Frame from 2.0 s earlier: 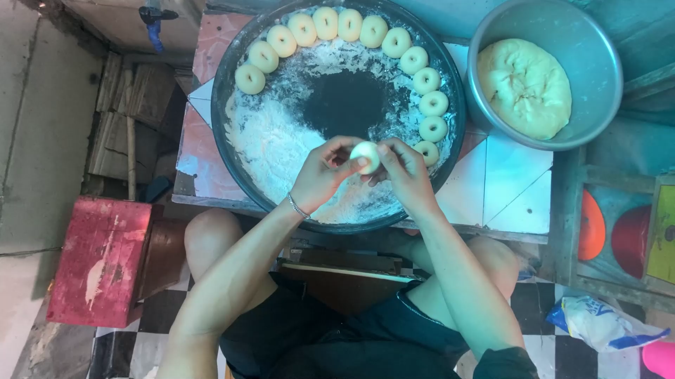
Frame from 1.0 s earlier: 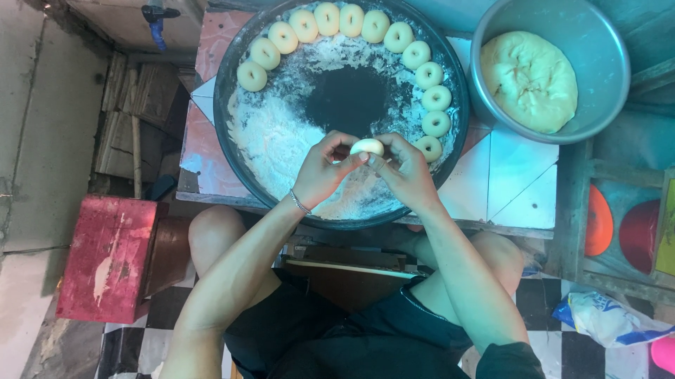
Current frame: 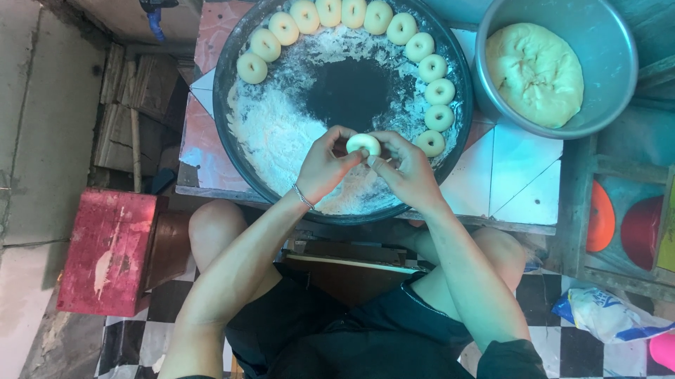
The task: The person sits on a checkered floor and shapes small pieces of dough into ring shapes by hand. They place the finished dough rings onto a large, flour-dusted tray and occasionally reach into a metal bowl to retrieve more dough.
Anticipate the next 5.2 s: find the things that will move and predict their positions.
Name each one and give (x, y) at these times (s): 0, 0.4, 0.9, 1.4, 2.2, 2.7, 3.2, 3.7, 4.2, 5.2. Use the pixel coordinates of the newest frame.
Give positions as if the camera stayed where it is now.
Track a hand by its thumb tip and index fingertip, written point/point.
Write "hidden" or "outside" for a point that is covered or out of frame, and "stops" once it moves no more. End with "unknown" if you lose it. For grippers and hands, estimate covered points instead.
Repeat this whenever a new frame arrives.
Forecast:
left hand: (366, 154)/(363, 142) (354, 152)/(360, 152) (354, 149)/(359, 156) (355, 149)/(355, 156) (371, 157)/(366, 151) (369, 156)/(367, 157) (367, 156)/(368, 154) (364, 138)/(366, 148) (367, 153)/(365, 150) (368, 162)/(367, 156)
right hand: (371, 154)/(364, 134) (365, 156)/(363, 138) (364, 157)/(362, 141) (368, 153)/(362, 139) (373, 146)/(368, 131) (371, 152)/(368, 128) (370, 153)/(369, 129) (373, 150)/(372, 126) (373, 152)/(375, 124) (375, 150)/(371, 129)

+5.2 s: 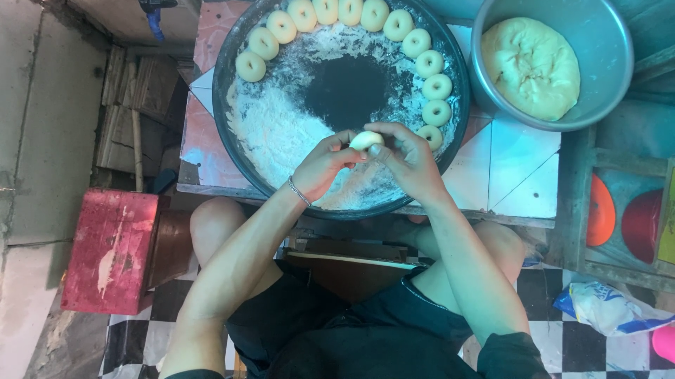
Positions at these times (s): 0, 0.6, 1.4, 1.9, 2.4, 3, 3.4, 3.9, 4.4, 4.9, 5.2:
pale dough ring: (366, 142) (359, 144) (356, 143) (363, 148) (359, 153) (331, 121) (331, 119) (345, 120) (343, 125) (355, 136) (360, 140)
left hand: (366, 157)/(365, 151) (361, 151)/(363, 153) (356, 150)/(359, 146) (367, 156)/(367, 146) (360, 156)/(359, 160) (327, 120)/(329, 125) (317, 114)/(324, 118) (328, 121)/(335, 121) (328, 122)/(334, 122) (337, 126)/(342, 127) (350, 135)/(356, 137)
right hand: (373, 144)/(368, 124) (366, 152)/(366, 126) (364, 152)/(361, 128) (367, 152)/(364, 125) (364, 158)/(365, 124) (347, 177)/(339, 167) (355, 193)/(331, 186) (340, 171)/(336, 134) (345, 168)/(350, 123) (365, 149)/(363, 122) (365, 144)/(370, 133)

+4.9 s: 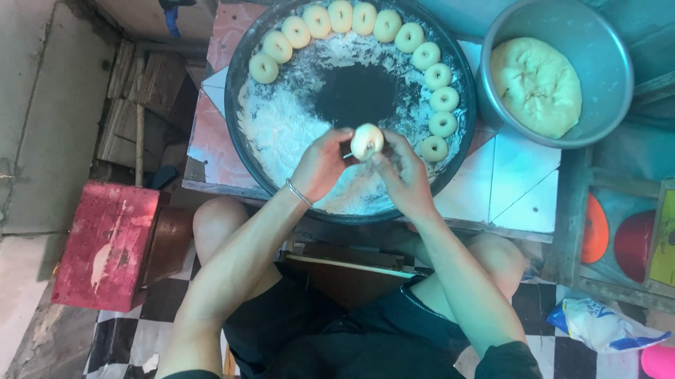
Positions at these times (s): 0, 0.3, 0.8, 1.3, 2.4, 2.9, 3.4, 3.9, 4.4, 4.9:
pale dough ring: (367, 142) (372, 146) (388, 155) (378, 150) (368, 152) (367, 153) (368, 157) stops
left hand: (350, 132)/(355, 133) (362, 141)/(368, 144) (384, 166)/(382, 153) (377, 159)/(371, 148) (369, 152)/(367, 157) (368, 159)/(371, 156) (373, 161)/(377, 160) (374, 156)/(373, 167) (363, 137)/(369, 146) (358, 140)/(365, 148)
right hand: (377, 155)/(376, 129) (377, 151)/(381, 140) (397, 153)/(398, 131) (392, 157)/(394, 126) (368, 166)/(378, 134) (372, 167)/(380, 134) (372, 167)/(374, 139) (388, 147)/(378, 139) (384, 154)/(379, 135) (381, 161)/(382, 135)

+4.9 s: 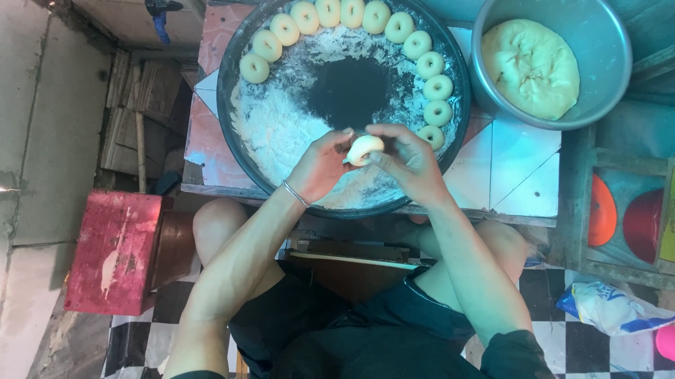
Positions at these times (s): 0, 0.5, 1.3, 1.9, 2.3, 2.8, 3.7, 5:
left hand: (349, 134)/(356, 141) (356, 137)/(362, 143) (358, 137)/(363, 141) (357, 144)/(361, 147) (367, 149)/(372, 153) (364, 145)/(373, 155) (361, 147)/(371, 152) (359, 144)/(363, 149)
right hand: (372, 154)/(372, 127) (372, 153)/(371, 127) (376, 148)/(370, 128) (375, 148)/(368, 129) (375, 148)/(370, 132) (374, 143)/(366, 134) (374, 143)/(366, 137) (368, 151)/(363, 138)

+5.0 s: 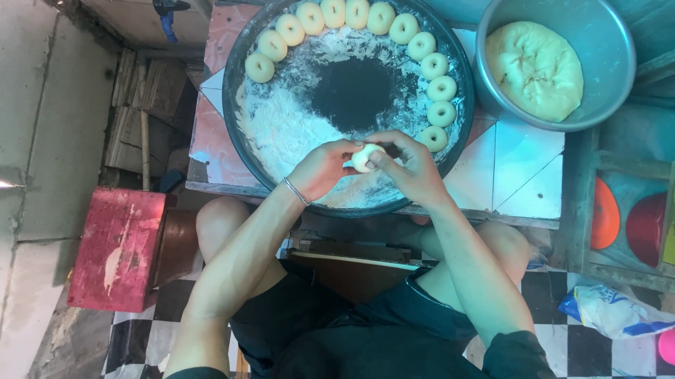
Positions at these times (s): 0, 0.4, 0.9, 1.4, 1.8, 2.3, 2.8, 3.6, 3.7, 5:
right hand: (373, 150)/(367, 137) (377, 151)/(369, 137) (383, 142)/(375, 131) (381, 144)/(371, 135) (381, 143)/(372, 134) (385, 138)/(374, 137) (389, 135)/(374, 135) (385, 141)/(373, 133) stops

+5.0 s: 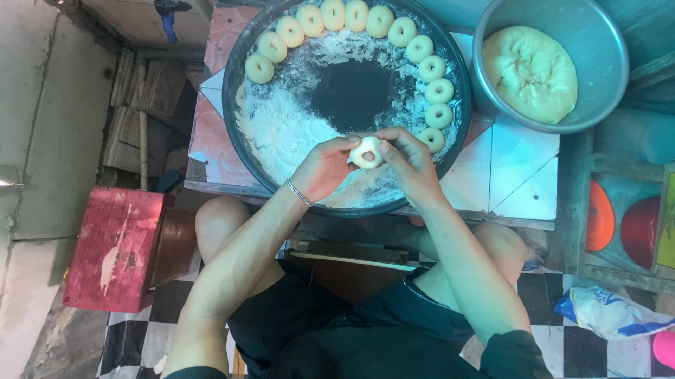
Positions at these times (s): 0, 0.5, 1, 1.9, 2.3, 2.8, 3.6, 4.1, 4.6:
right hand: (383, 141)/(373, 137) (381, 143)/(372, 138) (377, 145)/(370, 137) (386, 137)/(375, 135) (376, 143)/(370, 136) (380, 142)/(371, 134) (375, 150)/(371, 129) stops

